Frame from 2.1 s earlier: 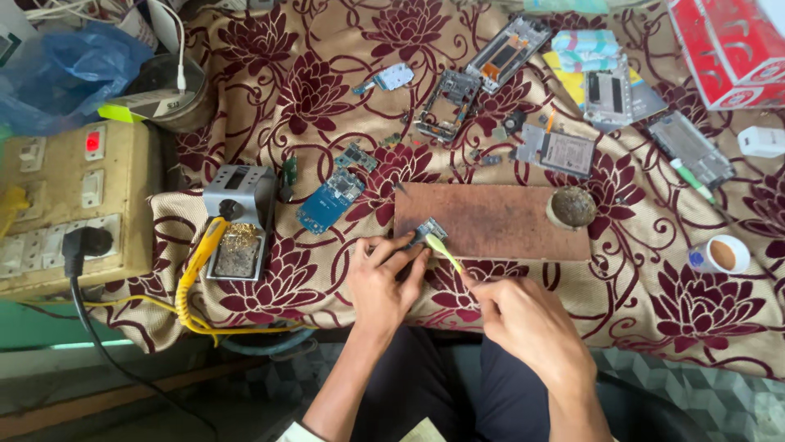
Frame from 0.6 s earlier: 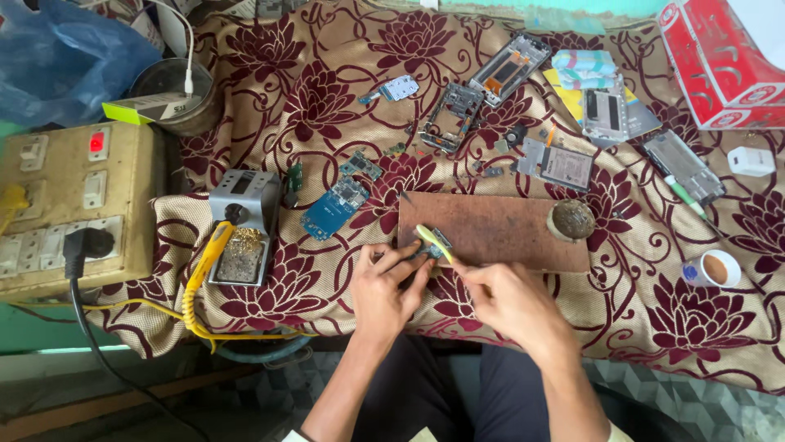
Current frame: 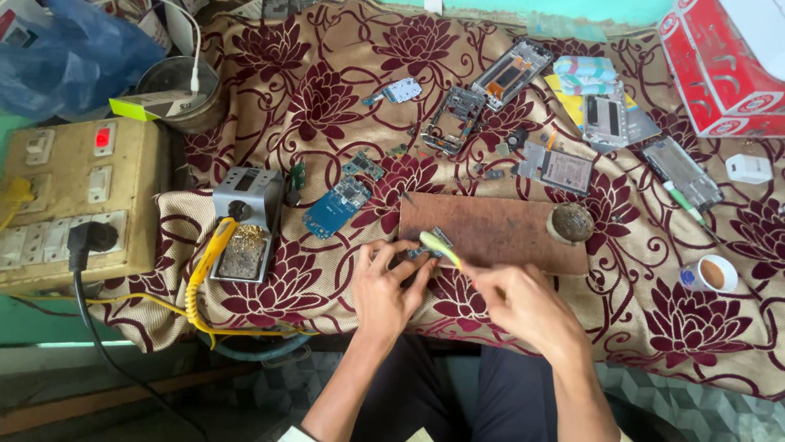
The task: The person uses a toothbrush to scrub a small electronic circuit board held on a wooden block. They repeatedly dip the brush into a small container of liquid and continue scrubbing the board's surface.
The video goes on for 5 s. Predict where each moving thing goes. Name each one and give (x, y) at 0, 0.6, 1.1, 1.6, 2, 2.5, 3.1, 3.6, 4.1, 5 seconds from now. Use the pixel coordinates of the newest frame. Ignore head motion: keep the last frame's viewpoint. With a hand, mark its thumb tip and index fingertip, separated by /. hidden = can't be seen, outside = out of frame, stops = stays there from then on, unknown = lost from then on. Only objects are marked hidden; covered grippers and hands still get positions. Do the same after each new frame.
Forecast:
yellow-green toothbrush: (454, 259) (456, 257) (462, 273) (459, 273) (456, 268) (457, 271) (453, 270) (451, 271) stops
right hand: (487, 290)/(466, 280) (486, 298)/(469, 286) (483, 304)/(477, 280) (477, 302)/(475, 284) (480, 299)/(472, 277) (482, 305)/(474, 300) (477, 310)/(470, 301) (474, 312)/(471, 303) (475, 311)/(473, 307) (475, 313)/(472, 310)

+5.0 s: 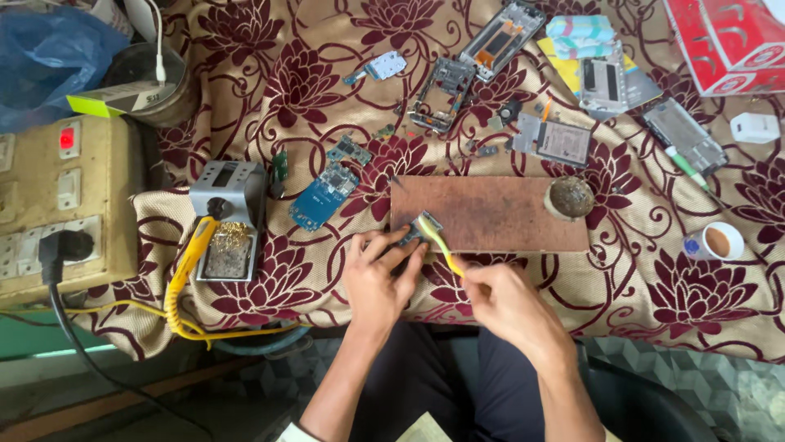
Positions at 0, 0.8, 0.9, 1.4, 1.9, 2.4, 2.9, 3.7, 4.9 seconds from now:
yellow-green toothbrush: (446, 253) (467, 250) (479, 247) (530, 237) (467, 230) (454, 231) (453, 230) (461, 243) (450, 257)
small blue circuit board: (418, 231) (421, 231) (427, 234) (431, 243) (434, 240) (431, 246) (428, 245) (426, 243) (421, 240)
left hand: (422, 251)/(416, 240) (422, 251)/(417, 243) (424, 253)/(419, 245) (424, 261)/(422, 239) (420, 258)/(421, 229) (433, 264)/(415, 220) (433, 264)/(408, 216) (434, 259)/(411, 221) (433, 254)/(414, 231)
right hand: (474, 291)/(471, 287) (486, 273)/(472, 241) (499, 266)/(480, 239) (507, 246)/(509, 241) (445, 261)/(476, 201) (442, 258)/(461, 210) (443, 259)/(460, 214) (447, 266)/(469, 231) (467, 290)/(456, 262)

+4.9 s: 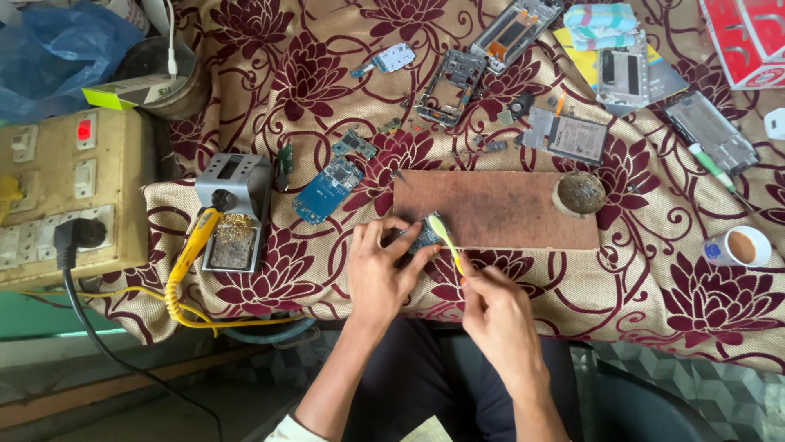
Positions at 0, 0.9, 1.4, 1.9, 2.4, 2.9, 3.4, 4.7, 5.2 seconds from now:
yellow-green toothbrush: (455, 254) (443, 255) (448, 254) (448, 250) (447, 254) (448, 254) (450, 257) (440, 249) (447, 259)
right hand: (470, 288)/(461, 260) (460, 296)/(459, 267) (474, 298)/(467, 296) (464, 286)/(458, 246) (463, 293)/(452, 253) (459, 290)/(456, 266) (455, 292)/(444, 265) (450, 285)/(441, 256) (460, 301)/(448, 275)

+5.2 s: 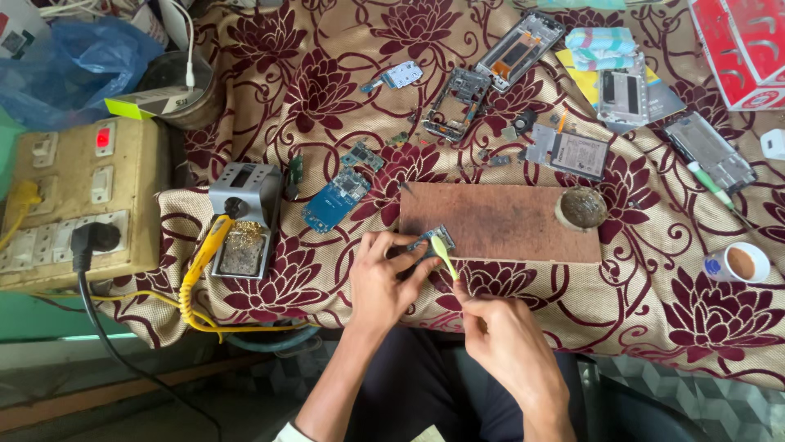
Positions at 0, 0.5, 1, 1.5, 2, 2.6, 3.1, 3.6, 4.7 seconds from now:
yellow-green toothbrush: (454, 273) (455, 278) (451, 277) (449, 270) (448, 272) (438, 262) (448, 277) (456, 272) (452, 259)
right hand: (466, 314)/(455, 288) (470, 319)/(462, 292) (465, 308)/(456, 276) (467, 310)/(454, 268) (463, 305)/(452, 263) (453, 295)/(445, 258) (464, 307)/(450, 267) (469, 297)/(458, 265) (460, 286)/(452, 247)

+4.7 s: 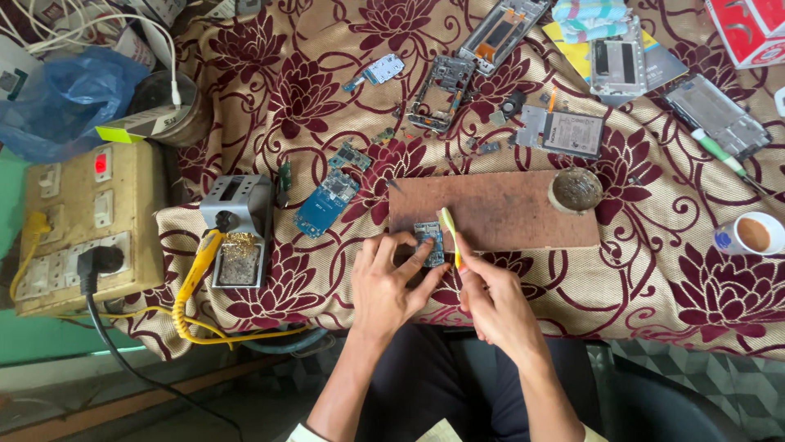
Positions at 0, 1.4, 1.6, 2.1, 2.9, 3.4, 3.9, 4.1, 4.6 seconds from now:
yellow-green toothbrush: (456, 249) (465, 263) (453, 257) (454, 273) (444, 259) (445, 263) (437, 256) (445, 258) (451, 258)
left hand: (444, 268)/(430, 243) (401, 264)/(415, 241) (412, 261)/(418, 246) (421, 256)/(417, 244) stops
right hand: (466, 276)/(455, 237) (480, 291)/(463, 254) (468, 286)/(455, 247) (463, 304)/(446, 263) (457, 291)/(446, 254) (453, 295)/(445, 256) (446, 285)/(434, 250) (454, 281)/(443, 241) (459, 290)/(448, 257)

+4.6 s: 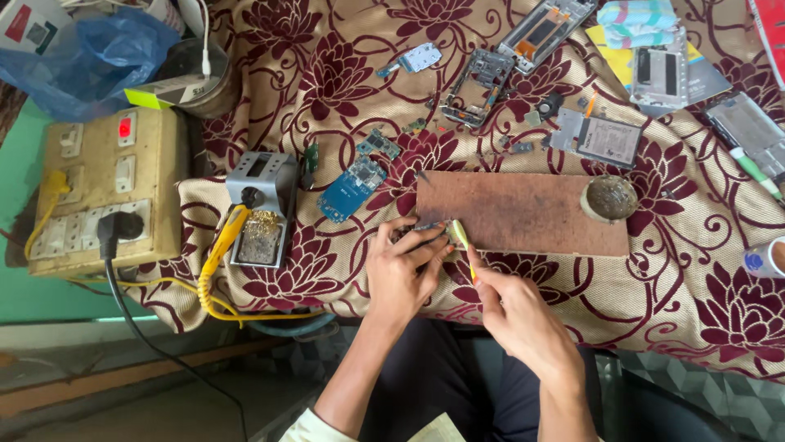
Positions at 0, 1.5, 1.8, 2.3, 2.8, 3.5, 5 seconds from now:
yellow-green toothbrush: (471, 257) (476, 258) (471, 251) (483, 261) (466, 273) (473, 250) (473, 243)
left hand: (445, 251)/(444, 240) (426, 249)/(436, 228) (451, 265)/(439, 230) (448, 267)/(440, 231) (457, 264)/(435, 231) (438, 256)/(443, 231) (453, 255)/(440, 237)
right hand: (478, 289)/(468, 255) (494, 286)/(479, 248) (486, 281)/(472, 244) (501, 287)/(481, 254) (480, 305)/(467, 266) (482, 284)/(474, 243) (482, 289)/(472, 235)

